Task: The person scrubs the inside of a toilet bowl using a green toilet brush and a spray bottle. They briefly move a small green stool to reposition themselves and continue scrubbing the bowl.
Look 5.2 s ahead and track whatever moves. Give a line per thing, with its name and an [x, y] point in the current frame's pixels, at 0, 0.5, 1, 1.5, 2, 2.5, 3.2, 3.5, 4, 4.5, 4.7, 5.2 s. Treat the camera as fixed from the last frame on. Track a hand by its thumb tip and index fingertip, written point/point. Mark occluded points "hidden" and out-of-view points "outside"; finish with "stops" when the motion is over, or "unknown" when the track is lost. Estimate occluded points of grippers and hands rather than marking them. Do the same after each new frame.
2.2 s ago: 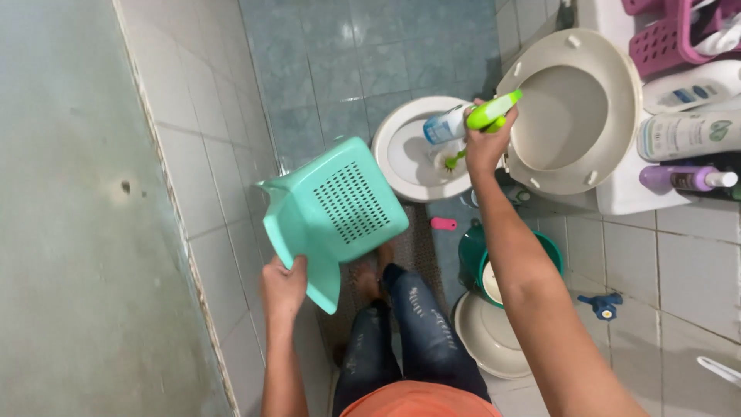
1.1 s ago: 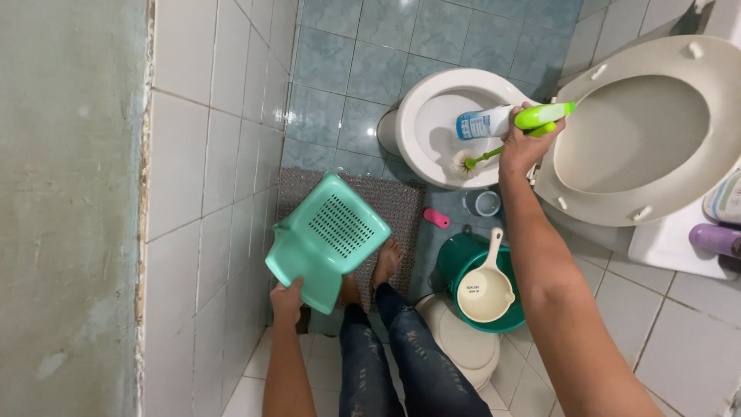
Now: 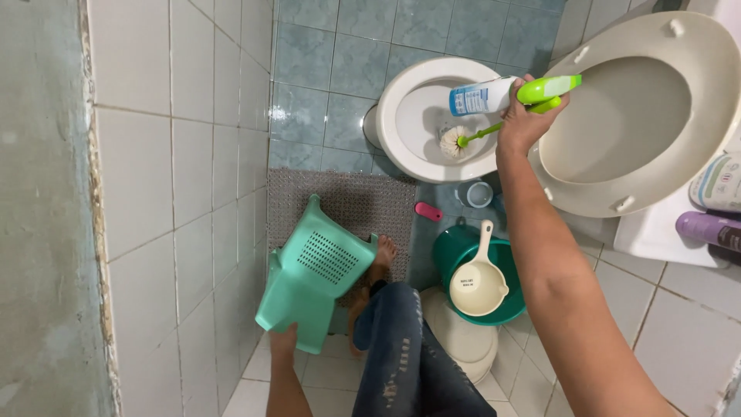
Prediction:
mint green plastic stool: [313, 272] [314, 275] [332, 240] stops
spray bottle with green trigger: [505, 94] [524, 83] [490, 93] [469, 75] [443, 104] [423, 119] [377, 94] [382, 117] [377, 117] [378, 115] [378, 115] [376, 105]
green toilet brush: [493, 129] [510, 119] [485, 126] [473, 99] [448, 130] [440, 165] [426, 167] [438, 167] [429, 149] [441, 148] [444, 134] [430, 110]
left hand: [293, 321]/[272, 325] [298, 306]/[272, 310] [407, 114]/[399, 106] [423, 106]/[425, 76] [443, 120]/[455, 81] [431, 140]/[439, 100] [393, 88]/[396, 82] [392, 125]/[408, 111] [407, 117]/[400, 106] [399, 107]/[392, 102] [401, 107]/[388, 104] [391, 102]/[391, 98]
right hand: [518, 78]/[557, 80] [535, 69]/[571, 73] [486, 85]/[531, 76] [457, 73]/[497, 66] [434, 112]/[465, 98] [434, 150]/[444, 133] [429, 185]/[419, 175] [427, 171]/[428, 170] [431, 180]/[438, 168] [440, 181]/[446, 176] [441, 173]/[448, 168] [430, 154]/[440, 136]

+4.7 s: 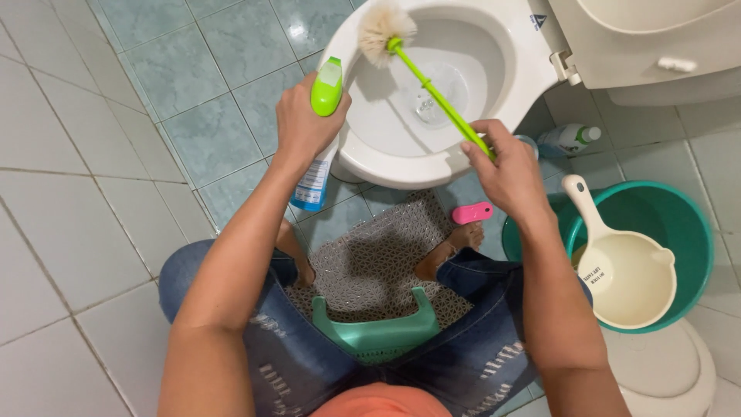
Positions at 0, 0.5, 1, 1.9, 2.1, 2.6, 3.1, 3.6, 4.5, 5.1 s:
spray bottle with green trigger: [320, 130] [292, 104] [233, 88] [256, 75] [271, 64] [316, 60] [328, 56] [321, 64] [339, 71] [352, 72]
green toilet brush: [431, 88] [387, 74] [397, 56] [441, 32] [395, 87] [426, 111] [395, 95] [455, 85] [460, 93] [482, 62]
left hand: [344, 96]/[324, 106] [313, 83]/[308, 76] [261, 59]/[236, 79] [282, 44]/[269, 39] [296, 29]/[282, 25] [357, 43]/[330, 17] [368, 44]/[339, 19] [359, 54]/[330, 22] [374, 68]/[354, 36] [383, 70]/[362, 25]
right hand: [466, 145]/[471, 132] [429, 133]/[425, 101] [431, 121]/[430, 87] [456, 102]/[462, 62] [443, 132]/[433, 107] [454, 140]/[445, 130] [405, 127]/[407, 112] [451, 100]/[456, 101] [463, 110]/[463, 106] [500, 103]/[503, 105]

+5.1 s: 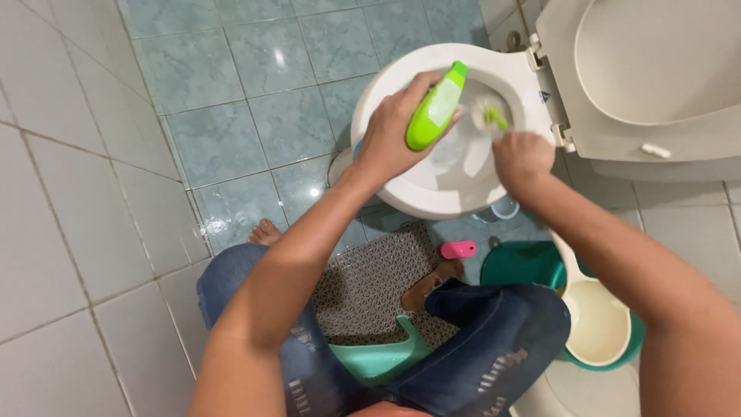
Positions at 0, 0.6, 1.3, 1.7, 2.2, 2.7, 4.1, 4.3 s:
spray bottle with green trigger: [431, 112] [432, 110] [408, 109] [425, 96] [430, 92] [433, 99] stops
green toilet brush: [499, 122] [498, 118] [448, 121] [429, 156] [422, 171] [424, 168] [456, 133] [467, 134]
left hand: [461, 117]/[449, 77] [461, 116]/[448, 87] [436, 97]/[430, 73] [456, 90]/[453, 66] [464, 91]/[459, 65] [465, 100]/[460, 74] [468, 101]/[459, 80] [467, 102]/[458, 80]
right hand: [510, 158]/[511, 160] [505, 156]/[500, 154] [459, 169]/[459, 140] [464, 182]/[452, 166] [459, 201]/[440, 186] [461, 193]/[444, 178] [454, 147]/[455, 139] [467, 150]/[464, 141]

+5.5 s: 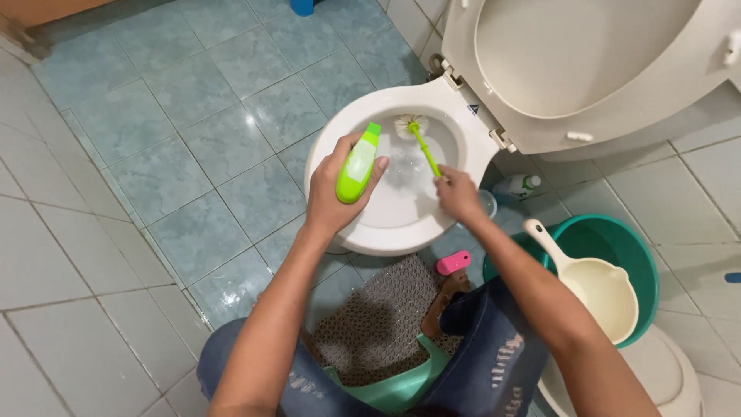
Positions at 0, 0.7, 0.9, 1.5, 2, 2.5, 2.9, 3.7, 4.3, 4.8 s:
green toilet brush: [426, 153] [423, 166] [403, 173] [435, 175] [428, 172] [411, 160] [430, 166] [422, 166] [404, 161] [419, 183]
left hand: [384, 162]/[369, 141] [385, 164]/[369, 144] [387, 162]/[370, 141] [385, 165]/[370, 143] [388, 165]/[373, 141] [388, 158]/[371, 133] [389, 164]/[374, 139] [381, 185]/[371, 140] [374, 165]/[356, 136] [372, 166]/[357, 140]
right hand: [436, 178]/[436, 167] [425, 183]/[424, 173] [410, 185]/[411, 175] [438, 181]/[430, 178] [430, 177]/[422, 176] [435, 144]/[405, 154] [417, 164]/[418, 150] [376, 200]/[373, 188] [386, 191]/[394, 182] [391, 214]/[397, 215]

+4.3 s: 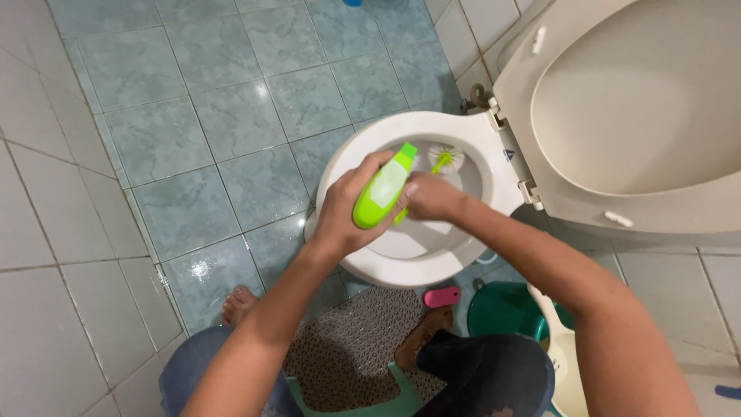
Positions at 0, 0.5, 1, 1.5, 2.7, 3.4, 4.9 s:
spray bottle with green trigger: [383, 189] [383, 193] [388, 193] [350, 175] [358, 174] [359, 171] [355, 167]
green toilet brush: [425, 182] [435, 209] [442, 214] [420, 219] [387, 223] [434, 196] [435, 213]
left hand: [413, 196]/[401, 159] [411, 196]/[401, 164] [420, 197]/[408, 168] [385, 166]/[369, 140] [394, 171]/[375, 147] [394, 167]/[376, 143] [389, 164]/[371, 142]
right hand: [400, 208]/[409, 201] [399, 233]/[405, 236] [425, 213]/[426, 228] [412, 222]/[404, 234] [382, 230]/[370, 240] [419, 196]/[424, 199] [431, 192]/[435, 219]

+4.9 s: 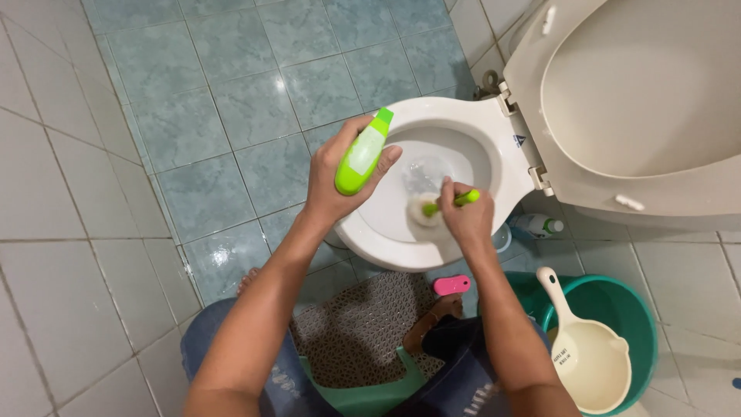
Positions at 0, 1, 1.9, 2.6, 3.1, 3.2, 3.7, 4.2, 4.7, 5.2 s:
green toilet brush: [446, 204] [449, 207] [448, 180] [410, 196] [447, 187] [441, 205] [450, 193] [429, 192] [421, 189] [393, 210]
right hand: [442, 182]/[446, 210] [466, 173]/[461, 199] [479, 168]/[468, 188] [396, 195]/[397, 206] [428, 182]/[436, 198] [428, 186]/[437, 207] [442, 173]/[447, 196] [431, 170]/[419, 187] [420, 182]/[413, 188] [379, 208]/[383, 220]

